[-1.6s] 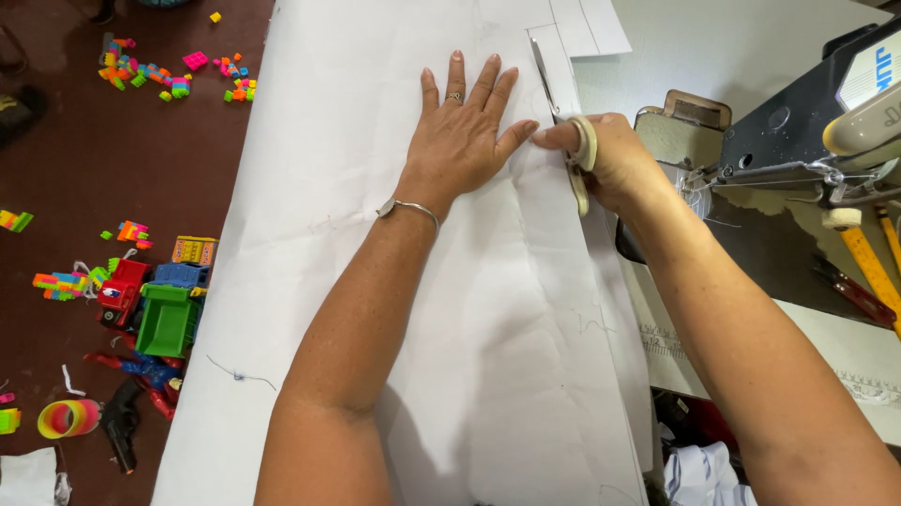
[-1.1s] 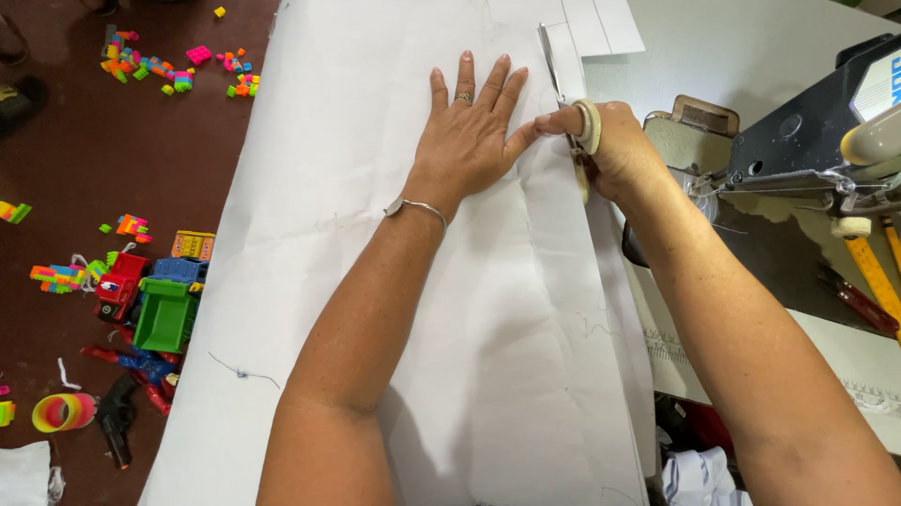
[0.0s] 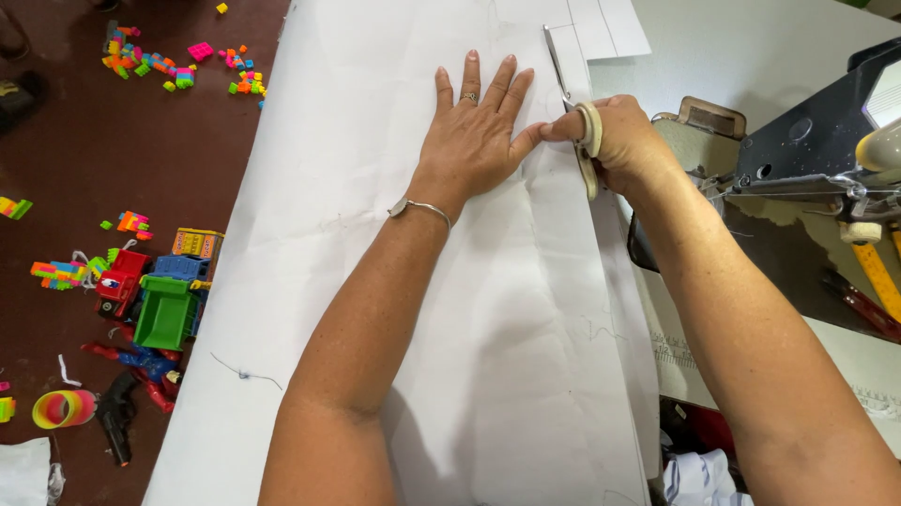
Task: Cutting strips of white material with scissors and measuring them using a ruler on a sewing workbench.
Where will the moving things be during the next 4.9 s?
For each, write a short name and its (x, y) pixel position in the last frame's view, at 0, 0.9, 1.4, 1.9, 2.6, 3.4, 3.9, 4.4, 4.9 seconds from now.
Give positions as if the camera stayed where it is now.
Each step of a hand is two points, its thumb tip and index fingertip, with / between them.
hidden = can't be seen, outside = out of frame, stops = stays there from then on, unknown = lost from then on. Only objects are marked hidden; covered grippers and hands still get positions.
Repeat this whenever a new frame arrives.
scissors with cream handles: (574, 118) (650, 277) (686, 310) (658, 385) (655, 405) (602, 375) (597, 362) (596, 359) (595, 344)
large white sheet of material: (436, 274) (415, 252) (354, 247) (385, 257) (385, 249) (395, 228) (384, 218) (389, 216) (394, 216)
narrow white strip of material: hidden (542, 273) (512, 308) (454, 405) (514, 313) hidden hidden hidden hidden
left hand: (544, 126)/(527, 69) (526, 110)/(509, 73) (578, 126)/(536, 64) (543, 296)/(532, 233) (528, 268)/(527, 211) (563, 308)/(547, 248) (568, 312)/(550, 252) stops
right hand: (543, 134)/(573, 133) (625, 302)/(615, 277) (671, 338)/(655, 309) (656, 425)/(627, 377) (664, 448)/(622, 402) (582, 404)/(569, 371) (574, 391)/(565, 361) (575, 388)/(563, 360) (575, 375)/(562, 345)

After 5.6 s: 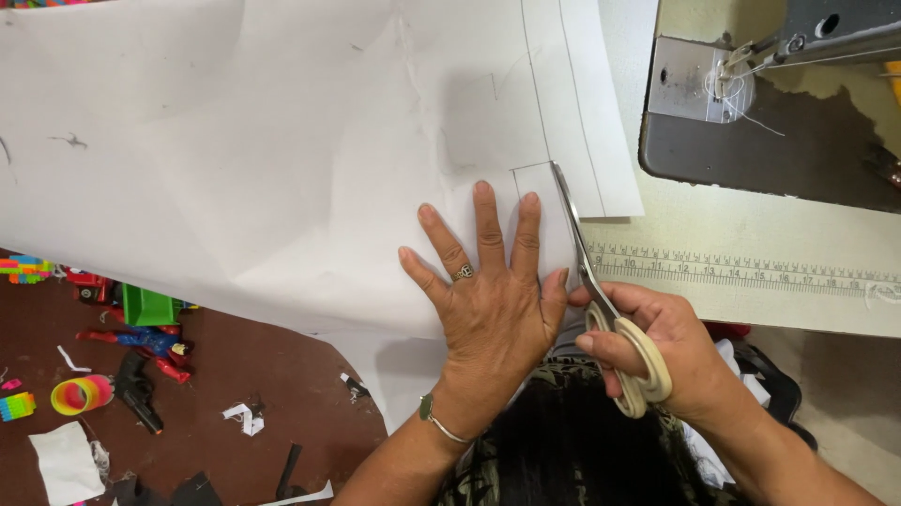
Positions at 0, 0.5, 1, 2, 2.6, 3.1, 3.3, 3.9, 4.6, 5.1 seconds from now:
scissors with cream handles: (597, 295) (594, 293) (598, 305) (599, 316) (584, 292) (584, 296) (583, 296) (666, 326) (659, 234) (666, 236)
large white sheet of material: (324, 176) (317, 175) (325, 181) (332, 197) (333, 202) (336, 197) (339, 197) (349, 195) (347, 186) (354, 191)
left hand: (562, 264)/(534, 196) (562, 265)/(532, 198) (561, 277)/(535, 211) (523, 271)/(549, 249) (513, 283)/(552, 257) (515, 288)/(553, 254) (517, 289)/(554, 255) (502, 288)/(550, 268) (498, 296)/(541, 271) (503, 297)/(539, 275)
right hand: (578, 339)/(568, 304) (573, 332)/(561, 297) (579, 348)/(567, 313) (588, 352)/(565, 322) (573, 320)/(554, 303) (562, 324)/(561, 328) (560, 325)/(559, 327) (684, 380)/(625, 331) (708, 290)/(635, 232) (718, 287)/(643, 235)

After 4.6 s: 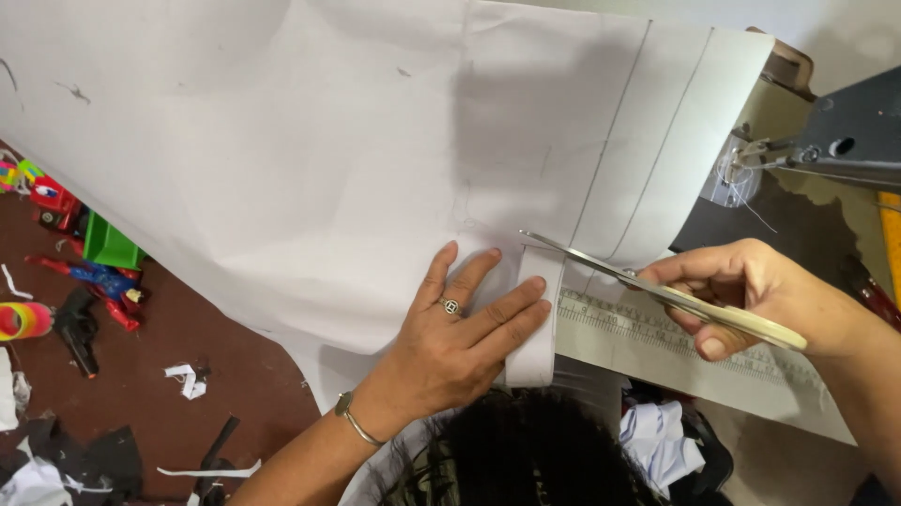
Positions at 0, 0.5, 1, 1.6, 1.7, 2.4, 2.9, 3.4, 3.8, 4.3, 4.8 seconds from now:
scissors with cream handles: (659, 291) (664, 294) (664, 307) (664, 296) (664, 296) (664, 284) (660, 282) (649, 281) (640, 277) (632, 272) (662, 311)
large white sheet of material: (373, 176) (378, 182) (378, 179) (376, 185) (374, 187) (368, 187) (363, 187) (359, 194) (355, 195) (342, 190) (331, 219)
narrow white strip of material: (532, 340) (531, 346) (533, 344) (530, 345) (529, 345) (529, 344) (526, 345) (523, 349) (523, 350) (525, 344) (513, 347)
left hand: (496, 317)/(544, 303) (501, 320)/(542, 307) (500, 320)/(544, 307) (508, 318)/(540, 306) (509, 321)/(540, 306) (505, 323)/(539, 306) (500, 322)/(534, 307) (503, 326)/(532, 310) (501, 327)/(533, 311) (487, 323)/(524, 315) (524, 282)/(513, 285)
right hand: (695, 356)/(635, 283) (705, 354)/(641, 288) (721, 348)/(639, 299) (682, 369)/(643, 282) (684, 363)/(645, 281) (685, 350)/(634, 281) (686, 341)/(635, 287) (667, 342)/(621, 284) (661, 331)/(615, 286) (654, 330)/(615, 286) (679, 354)/(643, 313)

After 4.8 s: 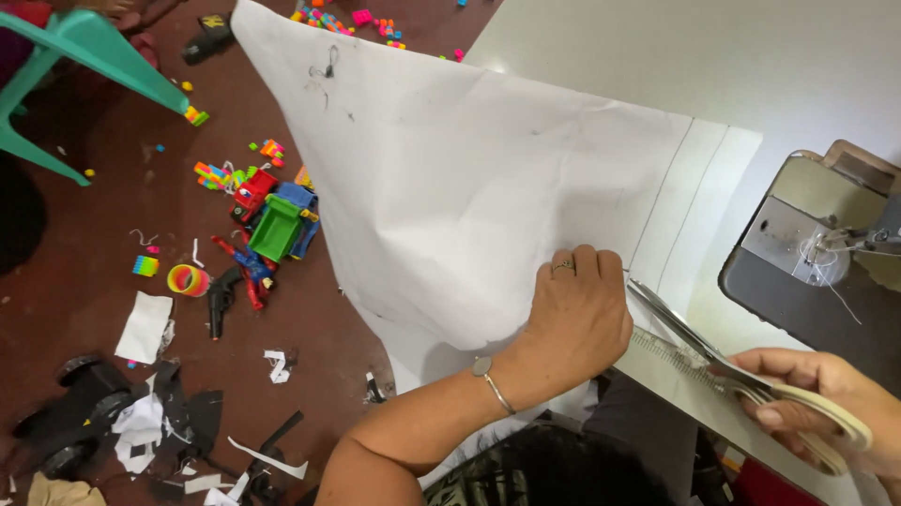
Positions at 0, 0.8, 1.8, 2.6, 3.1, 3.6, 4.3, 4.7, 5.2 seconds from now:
scissors with cream handles: (735, 374) (619, 391) (606, 403) (651, 416) (696, 452) outside (706, 469) (696, 439) (657, 393)
large white sheet of material: (472, 218) (513, 202) (509, 209) (470, 209) (483, 203) (508, 155) (573, 180) (568, 183) (498, 176)
narrow white strip of material: (587, 341) (570, 341) (573, 343) (587, 360) (587, 337) (711, 390) (758, 403) (749, 386) (698, 331)
left hand: (604, 296)/(595, 293) (581, 260)/(577, 276) (605, 273)/(592, 276) (602, 270)/(595, 197) (600, 257)/(597, 257) (719, 181)/(707, 179) (759, 319)/(768, 305) (747, 315)/(749, 299) (666, 241)/(654, 207)
right hand: (749, 417)/(717, 375) (637, 437)/(593, 392) (610, 453)/(585, 402) (637, 456)/(635, 399) (685, 496)/(668, 423) outside outside/(702, 448) (656, 467)/(688, 417) (624, 434)/(658, 387)

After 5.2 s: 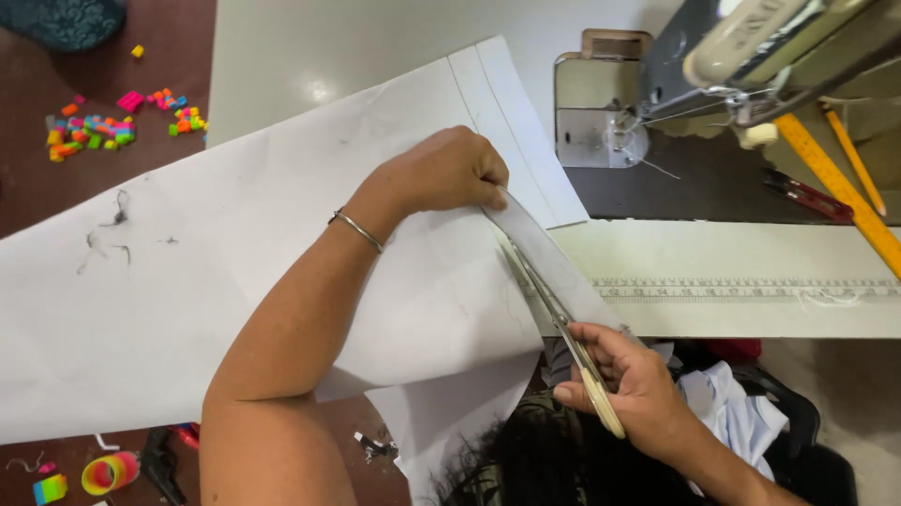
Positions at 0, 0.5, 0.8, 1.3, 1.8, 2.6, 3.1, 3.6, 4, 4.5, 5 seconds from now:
scissors with cream handles: (567, 337) (537, 308) (550, 309) (519, 280) (511, 274) (514, 273) (516, 273) (520, 267) (528, 270) (731, 228) (727, 195)
large white sheet of material: (303, 239) (294, 234) (290, 242) (297, 240) (298, 240) (299, 233) (299, 232) (301, 217) (307, 209) (273, 237) (290, 274)
narrow white strip of material: (560, 274) (532, 255) (532, 254) (526, 240) (524, 235) (521, 232) (523, 231) (522, 226) (534, 229) (582, 274) (568, 249)
left hand: (495, 206)/(461, 188) (491, 200)/(475, 205) (491, 198)/(472, 201) (504, 197)/(486, 200) (511, 194)/(515, 198) (510, 192)/(507, 203) (512, 192)/(502, 205) (513, 187)/(509, 195) (520, 187)/(509, 195) (517, 166)/(501, 176) (521, 170)/(489, 176)
right hand: (559, 393)/(568, 329) (538, 351)/(542, 304) (555, 354)/(557, 311) (519, 319)/(525, 280) (509, 311)/(516, 273) (509, 309)/(513, 274) (511, 309)/(513, 276) (502, 300)/(507, 269) (504, 308)/(512, 272) (722, 276)/(732, 232) (573, 304)/(598, 238)

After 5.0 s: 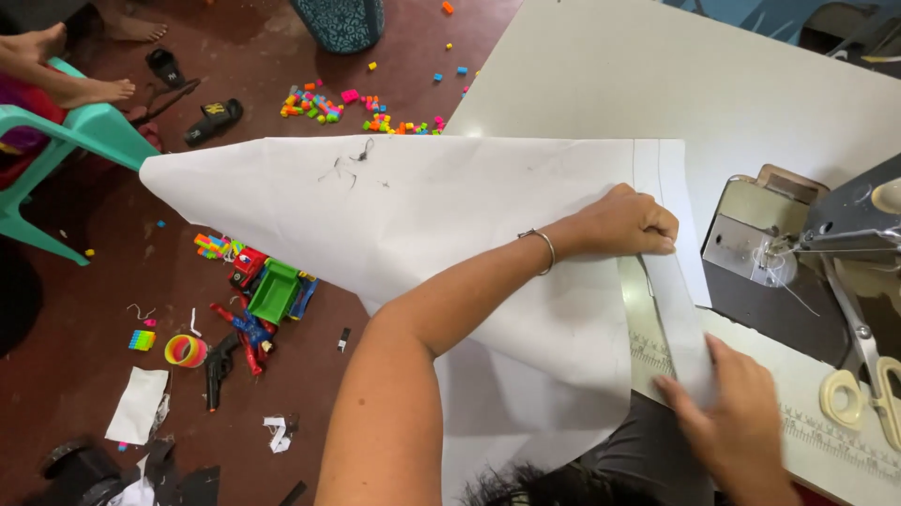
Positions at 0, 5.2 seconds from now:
large white sheet of material: (450, 246) outside

